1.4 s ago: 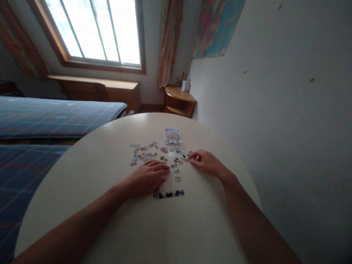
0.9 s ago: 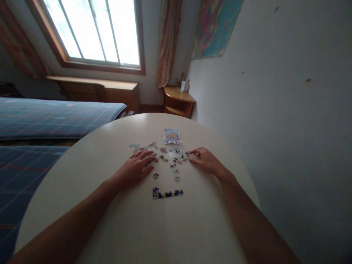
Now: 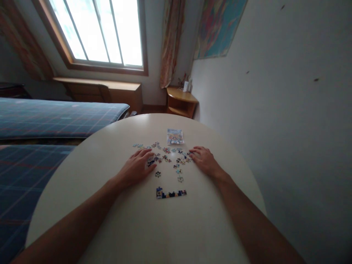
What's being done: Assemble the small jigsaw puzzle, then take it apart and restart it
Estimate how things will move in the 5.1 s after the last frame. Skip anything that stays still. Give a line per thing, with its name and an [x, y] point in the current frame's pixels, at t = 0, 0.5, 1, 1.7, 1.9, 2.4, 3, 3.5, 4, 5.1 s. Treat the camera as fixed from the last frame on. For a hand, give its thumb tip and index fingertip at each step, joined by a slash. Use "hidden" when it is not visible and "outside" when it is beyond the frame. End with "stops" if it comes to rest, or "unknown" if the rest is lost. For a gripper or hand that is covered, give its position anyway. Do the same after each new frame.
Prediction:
left hand: [154, 165]/[154, 155] [142, 154]/[144, 151] [136, 151]/[139, 146] [144, 152]/[145, 146] [144, 152]/[145, 147] [144, 152]/[145, 147] [172, 196]/[185, 186] [171, 193]/[182, 181] [172, 194]/[181, 175] [174, 196]/[181, 173]
right hand: [191, 154]/[189, 152] [193, 153]/[190, 149] [190, 154]/[186, 150] [169, 163]/[167, 157] [173, 158]/[169, 158] [174, 160]/[170, 159] [184, 170]/[181, 171] [185, 179]/[186, 179] stops

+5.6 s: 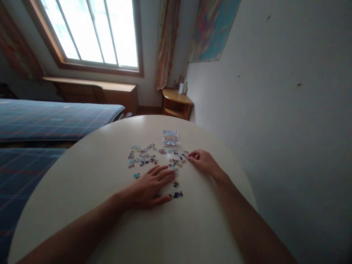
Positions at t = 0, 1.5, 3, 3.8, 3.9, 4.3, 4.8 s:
light blue puzzle piece: [137, 147] hidden [126, 146] [158, 166] [160, 167] [160, 170] [161, 170]
left hand: [171, 198]/[178, 177] [130, 152]/[133, 146] [126, 147]/[128, 145] [159, 165]/[157, 162] [153, 160]/[153, 157] [137, 152]/[138, 148] [130, 148]/[132, 149]
right hand: [189, 158]/[189, 157] [189, 154]/[186, 152] [170, 168]/[163, 163] [162, 171]/[160, 166] stops

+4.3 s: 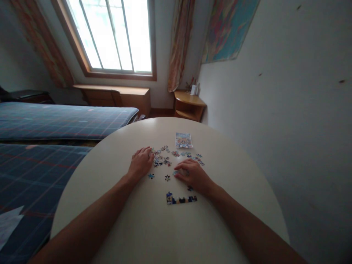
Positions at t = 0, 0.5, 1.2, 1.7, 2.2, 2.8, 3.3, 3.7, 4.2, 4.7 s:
light blue puzzle piece: hidden [144, 150] [138, 150] [158, 155] [171, 171] stops
left hand: [152, 154]/[152, 149] [146, 150]/[146, 151] [136, 151]/[138, 148] [157, 156]/[157, 155] [170, 169]/[170, 170] [168, 171]/[170, 172] [165, 175]/[167, 168] [166, 178]/[168, 164] [155, 164]/[155, 154] [155, 159]/[157, 152]
right hand: [175, 175]/[175, 171] [176, 174]/[175, 170] [179, 172]/[176, 170] [179, 174]/[178, 173] [179, 174]/[179, 173] [187, 170]/[186, 169] [187, 172]/[184, 167] [186, 174]/[182, 168] [186, 169]/[183, 165] [189, 165]/[185, 160]

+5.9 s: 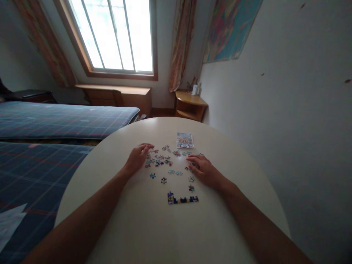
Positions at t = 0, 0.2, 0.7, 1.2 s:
pale patterned puzzle piece: [148, 153] [148, 153] [140, 153] [144, 155]
left hand: [151, 147]/[156, 149] [142, 146]/[145, 149] [142, 152]/[144, 152] [148, 155]/[149, 156]

